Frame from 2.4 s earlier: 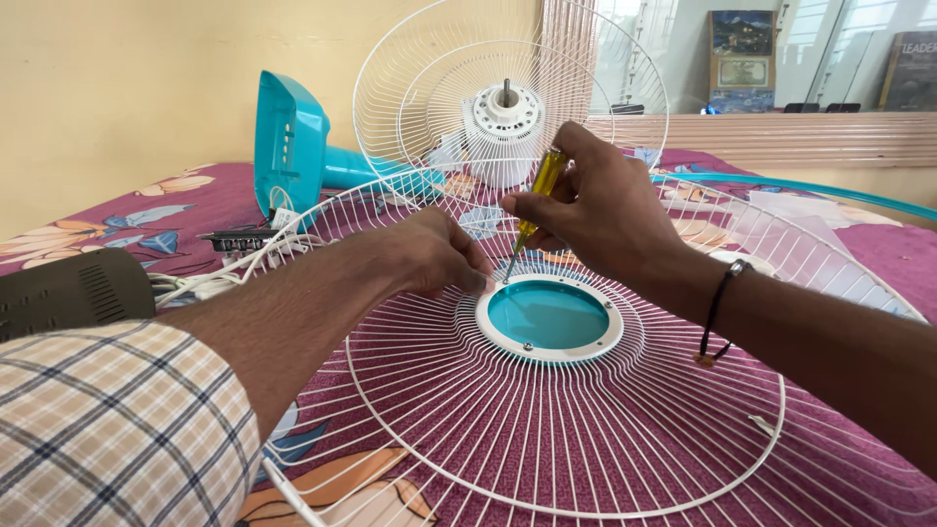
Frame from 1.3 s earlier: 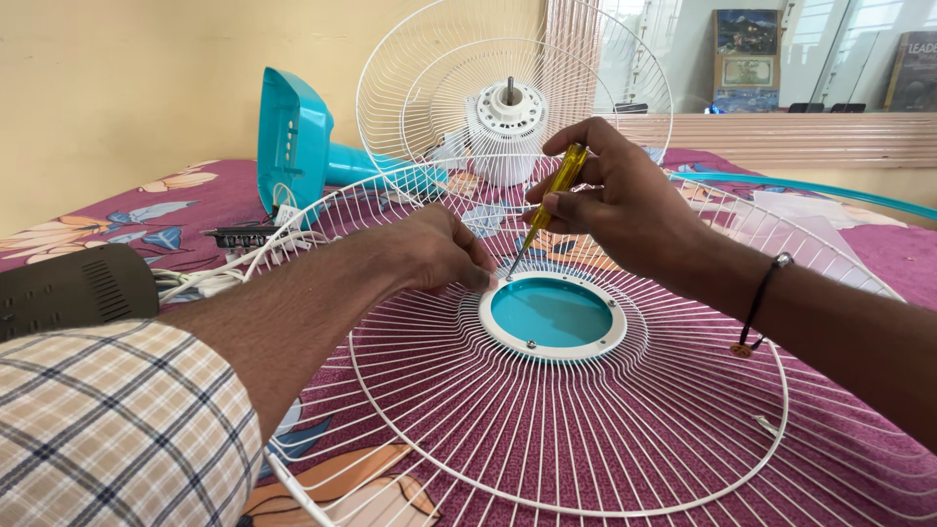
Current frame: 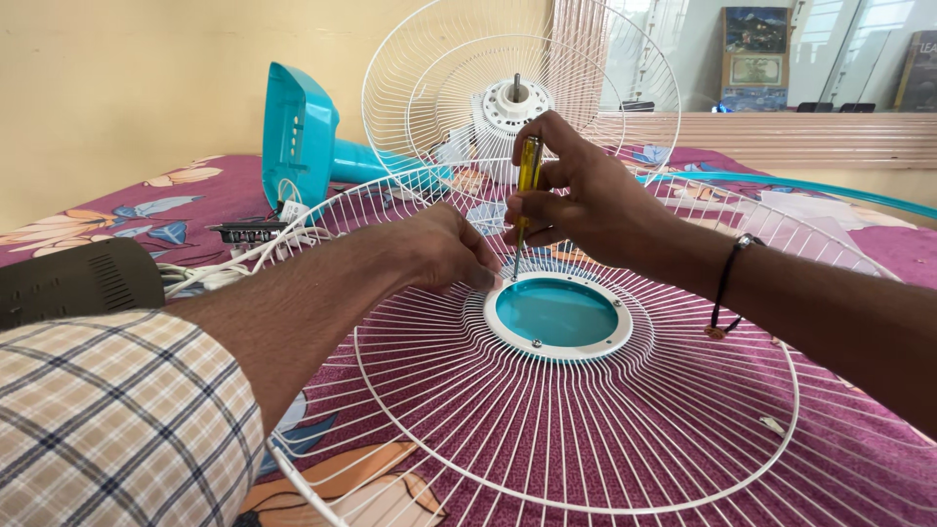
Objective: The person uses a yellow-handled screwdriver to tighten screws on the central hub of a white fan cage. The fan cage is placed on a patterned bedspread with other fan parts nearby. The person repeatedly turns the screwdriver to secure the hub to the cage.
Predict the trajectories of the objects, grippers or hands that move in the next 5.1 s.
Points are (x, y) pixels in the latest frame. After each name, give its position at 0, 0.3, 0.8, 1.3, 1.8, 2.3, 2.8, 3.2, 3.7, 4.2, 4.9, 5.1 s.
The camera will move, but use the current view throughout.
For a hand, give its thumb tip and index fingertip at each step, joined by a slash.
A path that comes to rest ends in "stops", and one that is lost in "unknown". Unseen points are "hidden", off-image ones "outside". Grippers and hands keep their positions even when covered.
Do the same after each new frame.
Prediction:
yellow-handled screwdriver: (524, 202) (536, 204) (584, 160) (553, 197) (555, 205) (548, 207) (555, 207) (554, 205) (550, 204) (533, 201) (528, 200) (523, 199)
right hand: (516, 196)/(516, 153) (520, 190)/(546, 159) (584, 130)/(608, 129) (558, 184)/(555, 140) (560, 192)/(554, 149) (544, 193)/(539, 153) (552, 194)/(553, 151) (549, 193)/(553, 148) (544, 191)/(549, 147) (530, 187)/(517, 151) (510, 188)/(527, 153) (503, 190)/(523, 152)

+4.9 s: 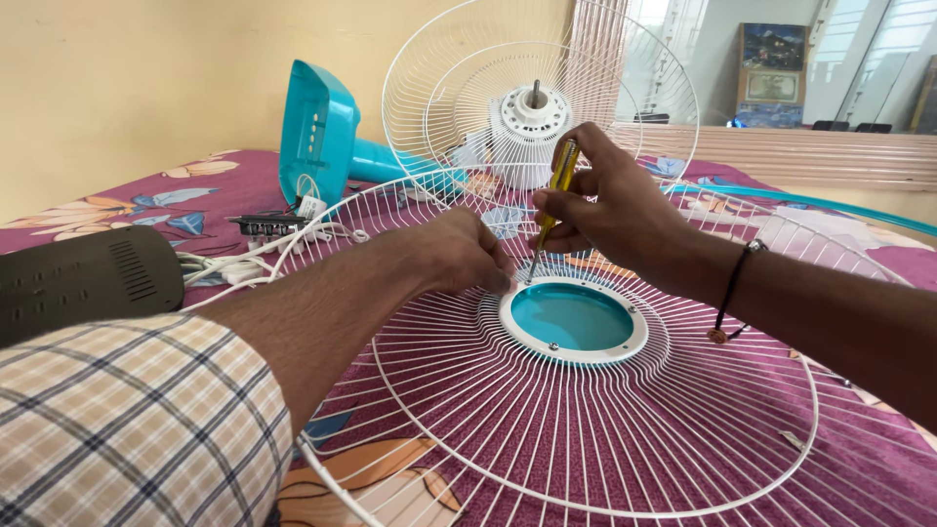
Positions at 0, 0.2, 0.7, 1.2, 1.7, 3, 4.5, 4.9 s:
yellow-handled screwdriver: (552, 206) (546, 205) (569, 211) (584, 198) (573, 210) (558, 210) (575, 213) (544, 210)
left hand: (511, 291)/(505, 282) (510, 291)/(505, 284) (514, 286)/(508, 277) (514, 289)/(509, 279) (516, 288)/(510, 280) (510, 288)/(507, 281) (489, 260)/(499, 255) (483, 270)/(496, 264)
right hand: (535, 194)/(552, 159) (528, 195)/(549, 158) (548, 192)/(584, 170) (588, 179)/(590, 145) (576, 193)/(570, 165) (542, 200)/(572, 169) (576, 203)/(570, 186) (538, 206)/(543, 189)

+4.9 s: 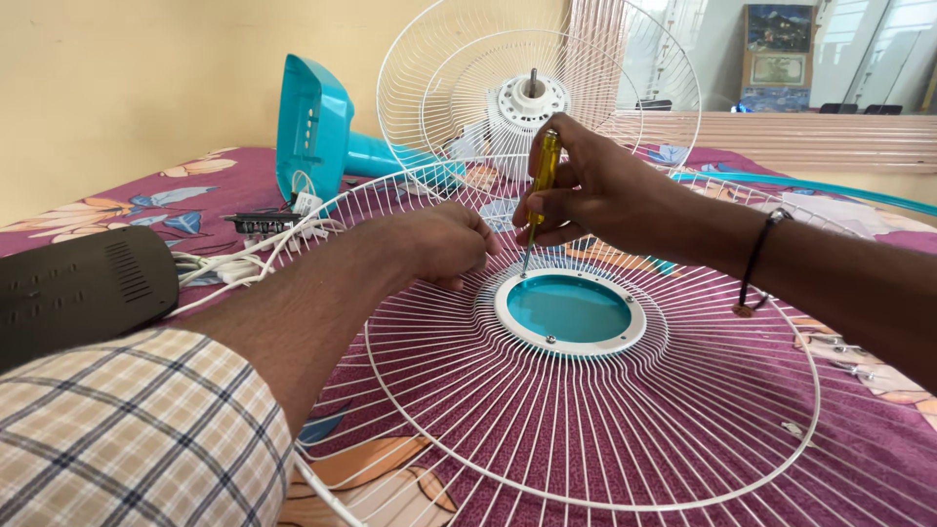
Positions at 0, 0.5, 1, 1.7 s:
yellow-handled screwdriver: (539, 198) (529, 196) (561, 196) (568, 193)
left hand: (479, 262)/(493, 255) (498, 245)/(489, 251) (483, 256)/(494, 244) (485, 253)/(492, 245)
right hand: (532, 194)/(537, 176) (513, 196)/(535, 160) (544, 184)/(576, 164) (561, 188)/(565, 173)

